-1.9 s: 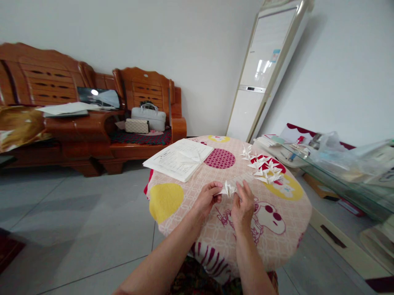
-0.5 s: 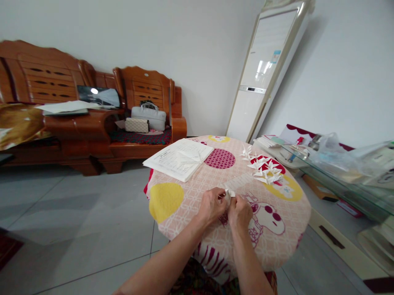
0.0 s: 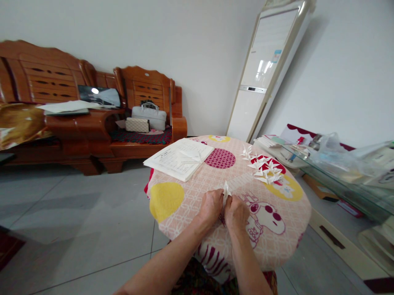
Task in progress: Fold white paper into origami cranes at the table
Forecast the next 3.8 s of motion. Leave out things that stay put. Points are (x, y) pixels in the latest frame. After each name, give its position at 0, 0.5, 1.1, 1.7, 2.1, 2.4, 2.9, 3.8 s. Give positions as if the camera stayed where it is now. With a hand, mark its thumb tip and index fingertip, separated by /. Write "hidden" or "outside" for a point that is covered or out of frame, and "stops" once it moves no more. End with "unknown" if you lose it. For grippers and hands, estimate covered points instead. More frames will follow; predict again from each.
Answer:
white paper crane: (227, 192) (227, 191) (228, 191) (229, 191) (230, 192) (235, 184) (240, 175) (231, 181)
left hand: (222, 196)/(224, 202) (222, 197)/(225, 202) (223, 197)/(226, 201) (224, 197)/(228, 203) (224, 197)/(227, 204) (229, 190)/(233, 195) (235, 179)/(238, 184) (221, 177)/(225, 174)

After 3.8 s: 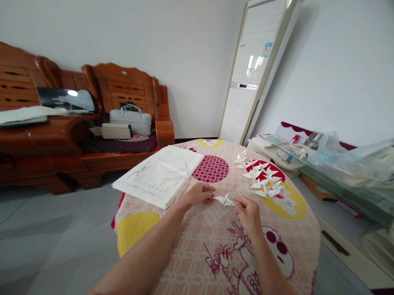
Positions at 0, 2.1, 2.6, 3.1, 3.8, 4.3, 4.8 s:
white paper crane: (225, 200) (292, 191) (290, 182) stops
left hand: (212, 197)/(217, 191) (209, 192)/(213, 191) (209, 192)/(213, 192) (210, 192)/(213, 190) (206, 189)/(208, 193) (183, 181)/(182, 173) (178, 175)/(179, 175)
right hand: (236, 202)/(231, 200) (298, 193)/(296, 191) (292, 185)/(293, 184) (294, 190)/(293, 193) (225, 196)/(225, 204) stops

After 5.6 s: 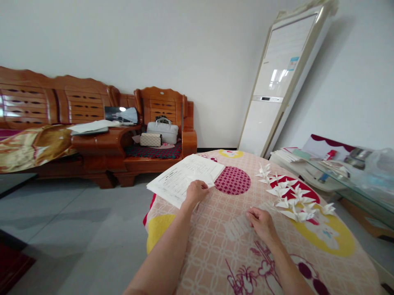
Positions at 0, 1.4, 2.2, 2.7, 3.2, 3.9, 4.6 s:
square of white paper with print: (202, 181) (205, 187) (205, 186) (208, 187) (212, 188) stops
left hand: (206, 191)/(207, 190) (206, 193)/(207, 188) (207, 191)/(207, 189) (205, 187)/(205, 189) (206, 182)/(205, 185) stops
right hand: (248, 214)/(248, 221) (248, 214)/(249, 222) (248, 214)/(248, 221) (248, 214)/(248, 222) (259, 205)/(267, 190) (262, 206)/(271, 191) (266, 204)/(279, 193)

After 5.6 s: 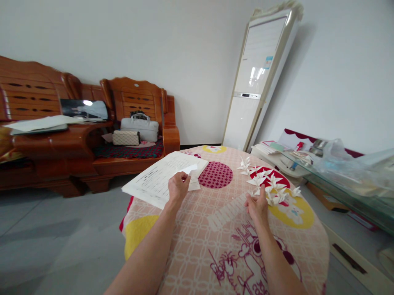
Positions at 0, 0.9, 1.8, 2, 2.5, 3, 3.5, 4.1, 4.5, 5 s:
square of white paper: (187, 170) (187, 170) (221, 197) (224, 201) (224, 194) (229, 204) (229, 213) (226, 212) stops
left hand: (189, 177)/(189, 180) (189, 176)/(189, 179) (215, 184)/(211, 191) (216, 186)/(212, 189) (209, 184)/(211, 180) (225, 221)/(230, 209) (219, 222)/(219, 225) (215, 211)/(216, 203) stops

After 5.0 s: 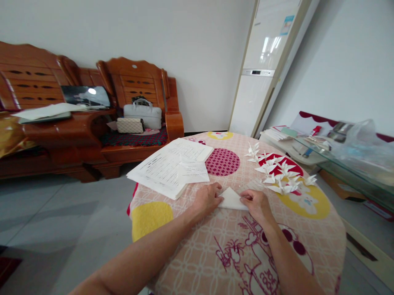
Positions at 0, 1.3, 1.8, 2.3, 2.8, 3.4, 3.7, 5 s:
left hand: (220, 198)/(221, 190) (229, 205)/(236, 201) (229, 207)/(237, 203) (229, 207)/(235, 200) (229, 207)/(235, 200) (223, 206)/(230, 197) (214, 206)/(226, 197) (215, 194)/(220, 187)
right hand: (242, 199)/(239, 196) (247, 202)/(244, 197) (236, 204)/(233, 206) (246, 210)/(244, 210) (246, 201)/(246, 203) (236, 206)/(236, 206) (237, 206)/(237, 207) (246, 195)/(243, 195)

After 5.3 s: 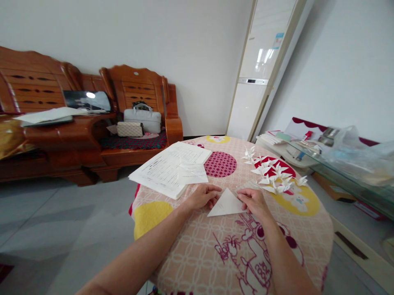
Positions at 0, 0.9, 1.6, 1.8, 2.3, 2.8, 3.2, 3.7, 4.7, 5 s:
left hand: (220, 194)/(223, 192) (218, 198)/(229, 194) (218, 207)/(228, 209) (219, 207)/(226, 210) (219, 204)/(214, 208) (216, 200)/(220, 192) (215, 200)/(219, 191) (215, 199)/(218, 190) (217, 199)/(225, 195) (224, 203)/(230, 205)
right hand: (239, 195)/(237, 194) (244, 197)/(243, 195) (240, 207)/(232, 206) (240, 210)/(234, 214) (238, 208)/(248, 214) (238, 206)/(243, 213) (238, 205)/(241, 211) stops

